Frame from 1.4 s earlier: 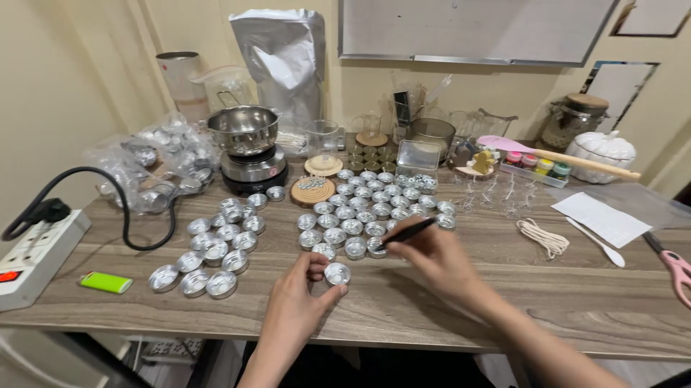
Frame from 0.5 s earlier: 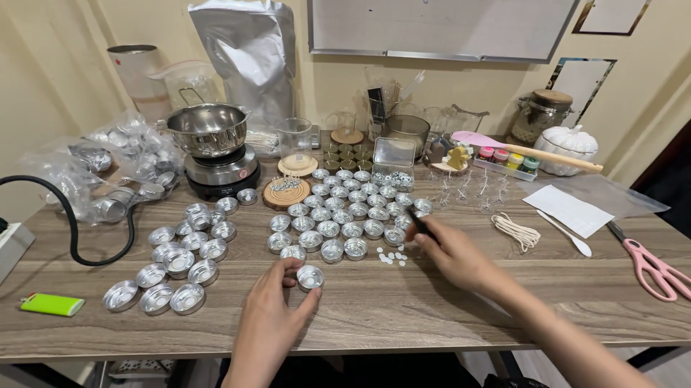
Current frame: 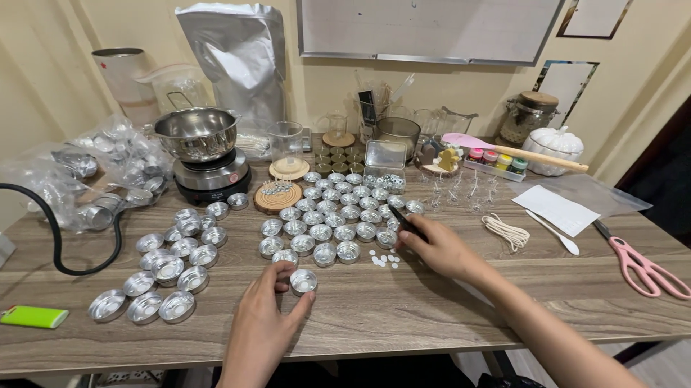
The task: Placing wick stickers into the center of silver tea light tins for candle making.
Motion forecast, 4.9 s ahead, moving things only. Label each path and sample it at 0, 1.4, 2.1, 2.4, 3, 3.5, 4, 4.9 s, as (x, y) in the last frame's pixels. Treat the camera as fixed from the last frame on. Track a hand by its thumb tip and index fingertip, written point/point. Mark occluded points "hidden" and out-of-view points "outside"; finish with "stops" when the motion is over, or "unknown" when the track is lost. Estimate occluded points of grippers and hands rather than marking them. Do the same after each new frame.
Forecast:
black tweezers: (402, 220) (312, 167) (311, 168) (319, 167) (339, 268) (337, 274) (338, 279) (374, 234)
silver tea light tin: (303, 282) (262, 260) (261, 262) (265, 265) (302, 293) (302, 293) (302, 292) (305, 264)
silver tea light tin: (203, 255) (203, 255) (203, 255) (203, 255) (203, 255) (203, 255) (203, 255) (273, 280)
left hand: (314, 295)/(289, 266) (268, 270)/(242, 252) (269, 273)/(243, 254) (270, 276)/(244, 252) (300, 315)/(281, 263) (301, 315)/(280, 263) (300, 315)/(282, 264) (212, 272)/(189, 263)
right hand: (401, 235)/(402, 238) (300, 179)/(300, 173) (299, 180)/(300, 174) (306, 177)/(307, 171) (329, 285)/(326, 277) (327, 290)/(324, 283) (328, 295)/(325, 285) (363, 245)/(361, 234)

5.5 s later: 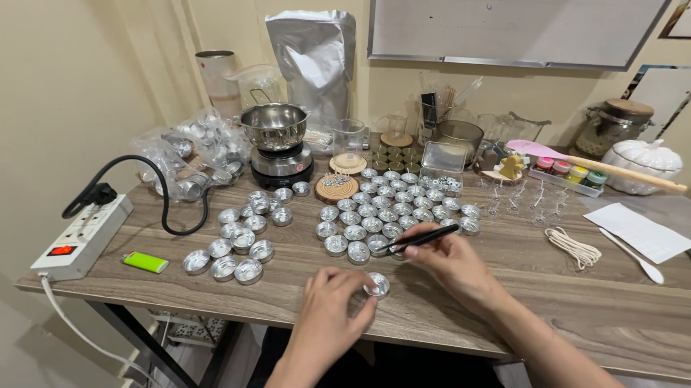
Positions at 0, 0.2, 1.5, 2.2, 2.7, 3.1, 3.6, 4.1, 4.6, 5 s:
black tweezers: (419, 238) (409, 255) (465, 232) (463, 228) (366, 169) (360, 164) (413, 213) (404, 263) (405, 268) (411, 251)
silver tea light tin: (376, 286) (372, 282) (370, 278) (369, 278) (363, 275) stops
left hand: (373, 301)/(370, 288) (376, 297)/(363, 263) (381, 296)/(364, 266) (380, 295)/(361, 265) (370, 289)/(356, 262) (369, 290)/(354, 264) (367, 288)/(356, 258) stops
right hand: (409, 254)/(402, 242) (399, 271)/(394, 256) (451, 247)/(446, 240) (454, 243)/(451, 235) (356, 178)/(361, 171) (348, 174)/(355, 169) (393, 226)/(397, 219) (389, 274)/(389, 267) (392, 279)/(392, 271) (398, 263)/(398, 254)

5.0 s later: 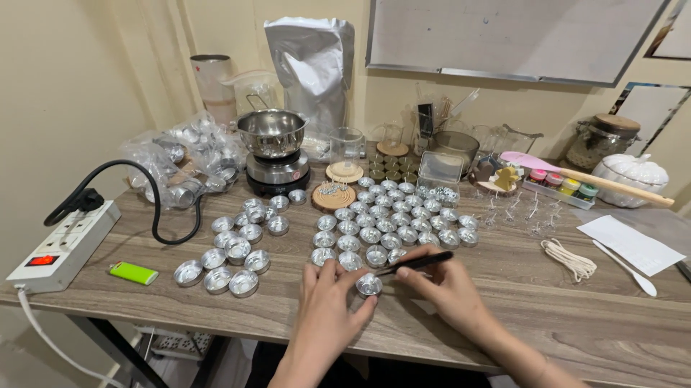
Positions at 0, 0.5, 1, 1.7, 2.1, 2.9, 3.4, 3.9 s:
black tweezers: (416, 262) (443, 242) (447, 239) (393, 279) (392, 280) (389, 282) (390, 281) (463, 249)
silver tea light tin: (368, 285) (363, 266) stops
silver tea light tin: (278, 225) hidden hidden (359, 298) stops
left hand: (374, 303)/(363, 270) (303, 234)/(289, 223) (316, 251)/(315, 236) (367, 316)/(354, 279) stops
right hand: (403, 274)/(402, 265) (430, 246)/(428, 240) (430, 242)/(429, 234) (384, 297)/(379, 285) (381, 297)/(377, 284) (380, 298)/(377, 285) (380, 296)/(378, 284) (448, 263)/(445, 256)

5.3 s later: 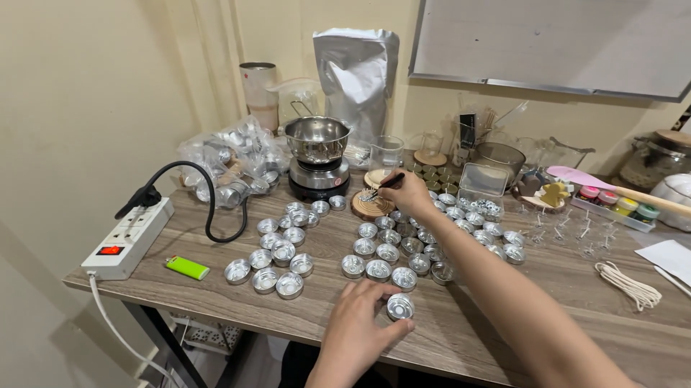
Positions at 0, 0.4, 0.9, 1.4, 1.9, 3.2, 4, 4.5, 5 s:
black tweezers: (388, 183) (413, 187) (439, 297) (438, 304) (439, 307) (577, 267) (518, 266) (525, 287) (536, 274)
silver tea light tin: (399, 307) (401, 308) (403, 308) (401, 309) (401, 308) (490, 295) stops
silver tea light tin: (337, 203) (337, 203) (337, 203) (337, 203) (337, 203) (343, 199) (431, 314) stops
left hand: (411, 327)/(393, 295) (412, 328)/(393, 295) (415, 330)/(394, 298) (413, 330)/(393, 293) (412, 332)/(394, 295) (342, 209)/(342, 198) (425, 333)/(417, 308) (438, 332)/(411, 290) (462, 320)/(441, 277)
right hand: (380, 192)/(385, 185) (401, 193)/(404, 189) (428, 307)/(426, 298) (425, 315)/(421, 305) (425, 317)/(422, 306) (561, 268)/(557, 260) (500, 275)/(499, 259) (509, 301)/(505, 290) (520, 285)/(516, 275)

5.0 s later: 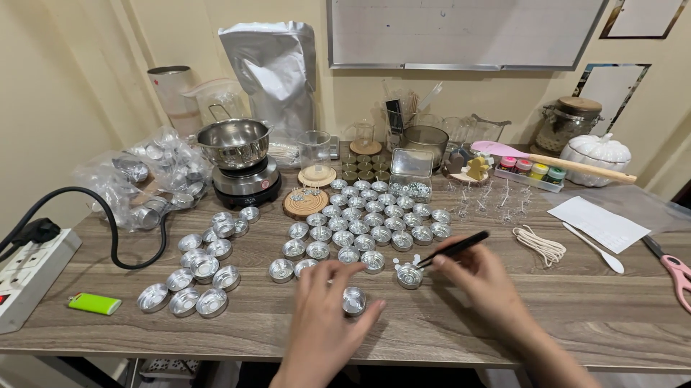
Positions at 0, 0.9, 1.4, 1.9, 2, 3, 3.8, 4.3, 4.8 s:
black tweezers: (453, 249) (428, 284) (449, 276) (459, 254) (446, 240) (375, 286) (373, 291) (373, 285) (373, 284)
silver tea light tin: (409, 276) (400, 264) (395, 258) (388, 258) stops
left hand: (384, 308)/(363, 268) (383, 259)/(381, 250) (387, 265)/(385, 257) (363, 270)/(349, 258) (371, 306)/(344, 275) (358, 321)/(343, 289) stops
right hand: (439, 263)/(438, 253) (413, 279)/(397, 270) (430, 273)/(420, 265) (434, 260)/(437, 252) (441, 253)/(439, 252) (366, 308)/(359, 291) (361, 311)/(355, 296) (360, 308)/(357, 293) (360, 306)/(359, 291)

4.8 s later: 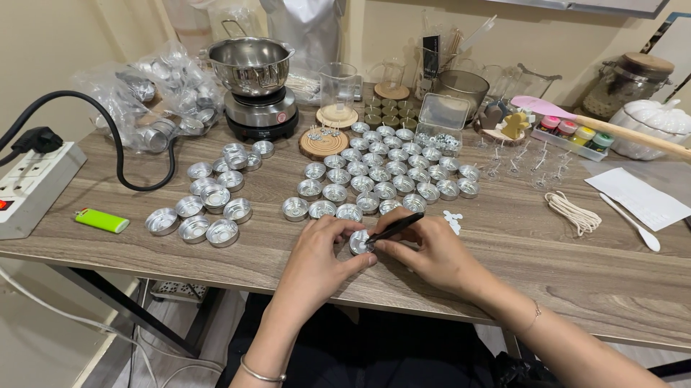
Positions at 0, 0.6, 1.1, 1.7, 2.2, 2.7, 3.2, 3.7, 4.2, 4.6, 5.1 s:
black tweezers: (395, 227) (485, 204) (492, 186) (472, 181) (381, 120) (312, 120) (342, 120) (342, 119) (389, 116) (406, 212) (402, 217)
left hand: (374, 263)/(359, 229) (374, 258)/(362, 226) (378, 258)/(364, 221) (373, 254)/(359, 223) (370, 251)/(358, 224) (370, 247)/(356, 219) (372, 252)/(359, 224) stops
right hand: (380, 247)/(379, 233) (466, 221)/(463, 208) (474, 209)/(470, 197) (459, 202)/(457, 198) (368, 136)/(372, 125) (302, 138)/(304, 133) (334, 131)/(339, 124) (332, 131)/(339, 124) (367, 130)/(373, 124) (388, 228)/(394, 218) (384, 235)/(390, 227)

